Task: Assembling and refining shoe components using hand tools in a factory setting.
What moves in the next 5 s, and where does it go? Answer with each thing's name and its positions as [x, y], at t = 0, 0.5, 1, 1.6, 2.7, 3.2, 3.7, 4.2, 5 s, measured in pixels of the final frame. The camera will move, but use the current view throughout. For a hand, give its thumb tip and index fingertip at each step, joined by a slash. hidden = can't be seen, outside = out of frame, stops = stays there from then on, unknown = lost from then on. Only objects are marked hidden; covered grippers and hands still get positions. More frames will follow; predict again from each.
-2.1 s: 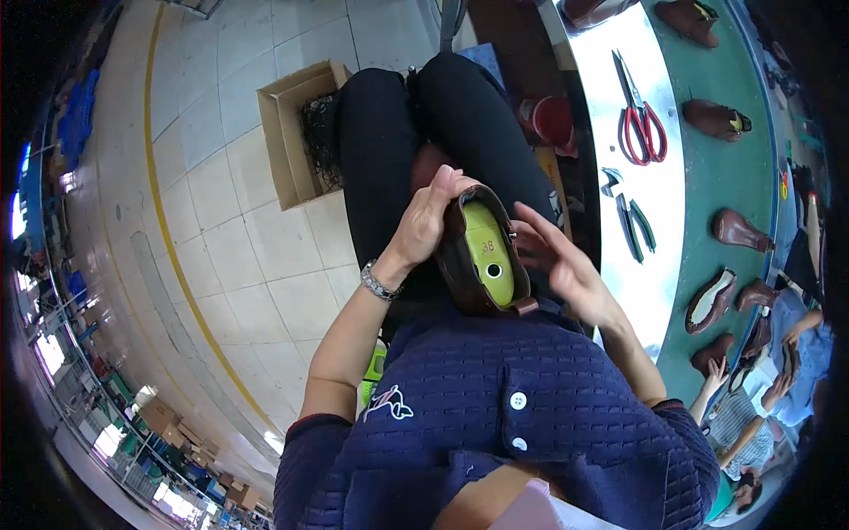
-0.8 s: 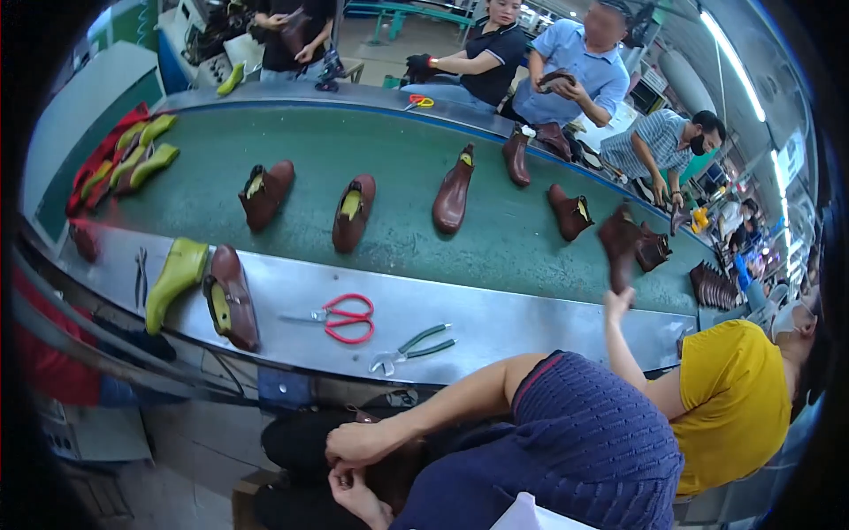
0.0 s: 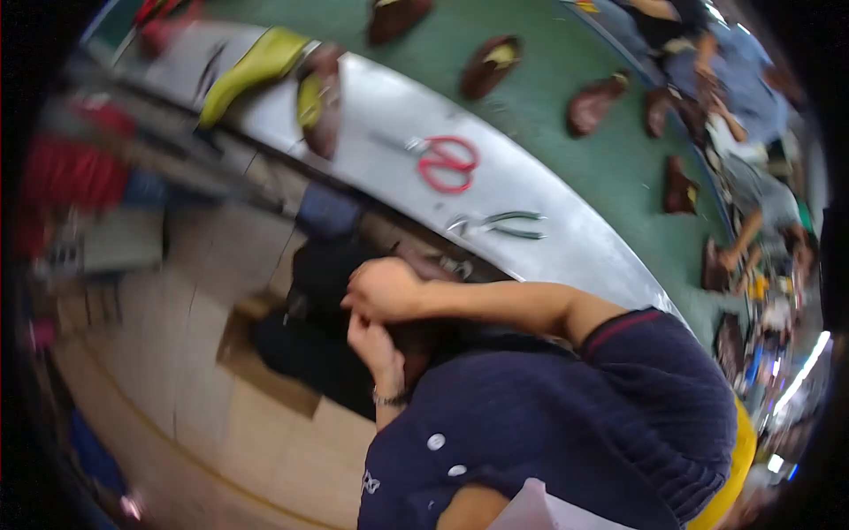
brown leather boot on last: [422, 311] [389, 393] [422, 343] [426, 331] [339, 299] [344, 324] [336, 313] [374, 333] [407, 334]
left hand: [374, 305]/[369, 293] [395, 491]/[372, 400] [454, 388]/[452, 353] [457, 378]/[461, 343] [261, 387]/[245, 317] [300, 331]/[246, 290] [281, 289]/[246, 277] [345, 344]/[297, 290] [391, 334]/[352, 290]
right hand: [351, 307]/[365, 301] [347, 273]/[367, 287] [347, 266]/[356, 275] [356, 200]/[348, 240] [433, 351]/[399, 266] [424, 360]/[372, 318] [418, 357]/[375, 302] [397, 284]/[357, 244] [387, 306]/[355, 266]

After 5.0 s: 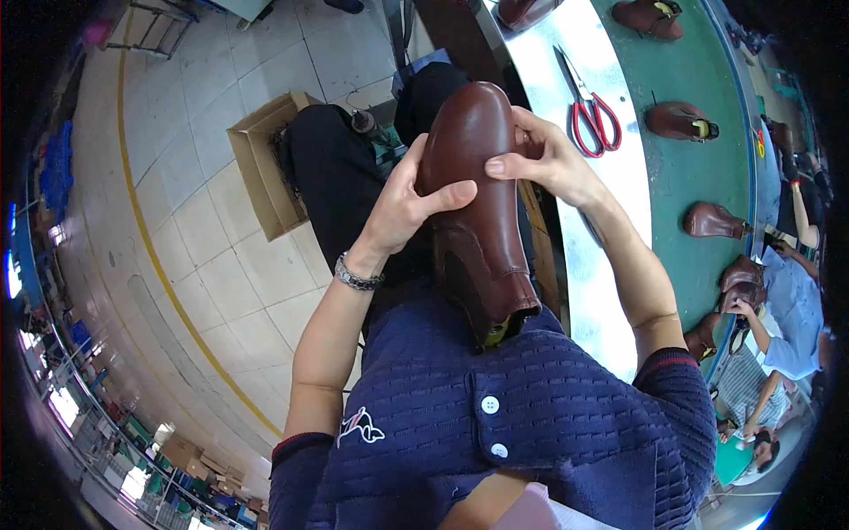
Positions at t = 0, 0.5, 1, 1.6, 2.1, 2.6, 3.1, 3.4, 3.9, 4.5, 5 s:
brown leather boot on last: [478, 212] [471, 208] [442, 229] [448, 242] [443, 235] [442, 201] [449, 216] [436, 129] [395, 111] [659, 173] [682, 186]
left hand: [479, 195]/[460, 132] [470, 161]/[457, 139] [405, 156]/[423, 159] [414, 175]/[429, 175] [412, 173]/[430, 171] [408, 132]/[426, 138] [438, 155]/[465, 157] [374, 57]/[399, 62] [353, 38]/[380, 40] [482, 142]/[514, 174] [453, 117]/[474, 131]
right hand: [491, 170]/[480, 118] [481, 164]/[477, 120] [452, 133]/[410, 148] [479, 210]/[452, 173] [484, 209]/[482, 150] [502, 159]/[479, 100] [487, 228]/[434, 141] [523, 172]/[447, 58] [501, 123]/[445, 13] [666, 202]/[651, 180] [701, 191]/[679, 209]

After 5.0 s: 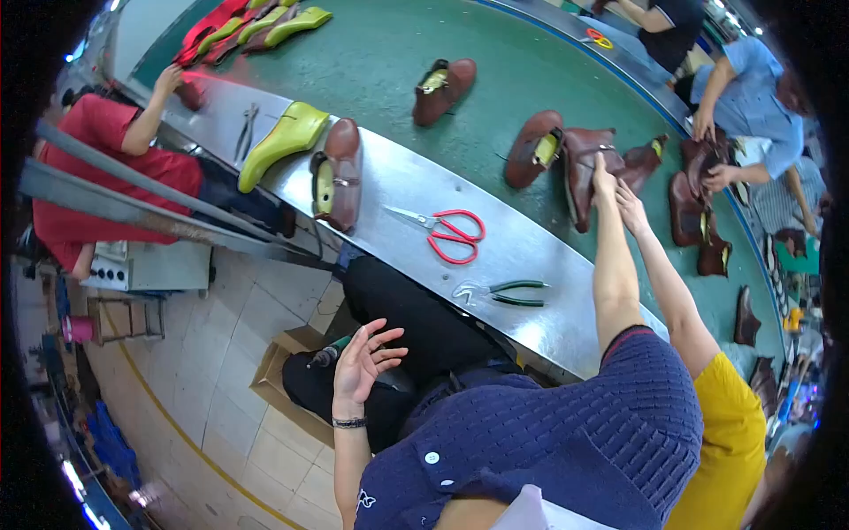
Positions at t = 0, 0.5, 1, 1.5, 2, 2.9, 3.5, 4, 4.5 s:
brown leather boot on last: [586, 170] [593, 207] stops
brown leather boot on last: [535, 148] [535, 148] [526, 186] [388, 356] [342, 344] [378, 353] [411, 370] [370, 380] [366, 388]
brown strapped shoe on last: [337, 174] [348, 164] [344, 153] stops
left hand: [366, 324]/[389, 317] [349, 187]/[328, 181] [407, 259]/[365, 209] [422, 369]/[340, 315] [394, 390]/[312, 339] [422, 392]/[347, 346] [422, 361]/[392, 338] [354, 372]/[360, 336] [345, 376]/[350, 360]
right hand: [604, 153]/[607, 181] [551, 188]/[569, 166] [554, 167]/[561, 163] [407, 410]/[397, 390] [327, 334]/[314, 313] [381, 361]/[386, 346] [430, 371]/[434, 353] [399, 417]/[374, 366] [423, 365]/[411, 330]

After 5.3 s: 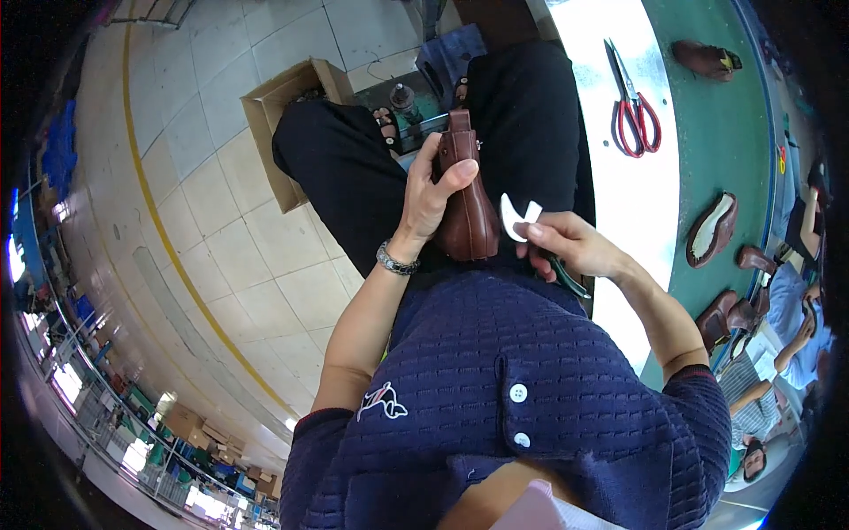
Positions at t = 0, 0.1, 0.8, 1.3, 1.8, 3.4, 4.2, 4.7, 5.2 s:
brown leather boot on last: [466, 195] [464, 196] [460, 194] [462, 181] [475, 133] [430, 155] [431, 152] [432, 160] [421, 150]
green-handled lasting pliers: [541, 245] [535, 250] [536, 244] [541, 229] [549, 208] [462, 117] [441, 80] [415, 63] [599, 107]
left hand: [473, 163]/[468, 152] [472, 164]/[467, 154] [462, 156]/[461, 149] [423, 129]/[462, 132] [487, 203]/[451, 114] [395, 80]/[404, 56] [397, 78]/[403, 56] [394, 92]/[394, 63] [405, 139]/[349, 93]
right hand: [527, 226]/[525, 256] [516, 224]/[525, 264] [495, 226]/[545, 267] [519, 201]/[534, 243] [527, 210]/[511, 195] [459, 135]/[456, 88] [455, 101]/[424, 32] [431, 92]/[384, 16] [586, 121]/[610, 89]

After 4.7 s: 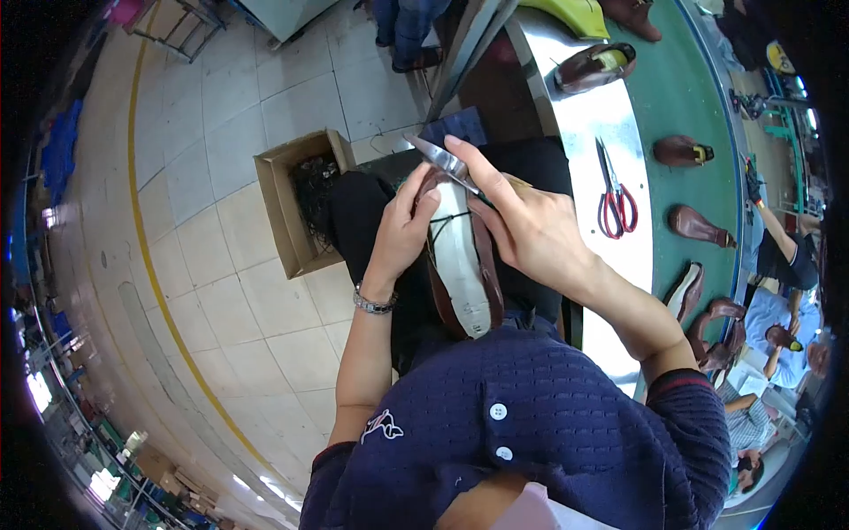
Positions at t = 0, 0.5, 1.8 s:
green-handled lasting pliers: [467, 182] [586, 196] [598, 211]
red-handled scissors: [614, 195] [614, 195] [502, 293]
left hand: [434, 193]/[431, 164] [445, 238]/[404, 195] [425, 223]/[423, 242]
right hand: [479, 208]/[456, 145] [577, 210]/[598, 181] [494, 303]/[488, 322]

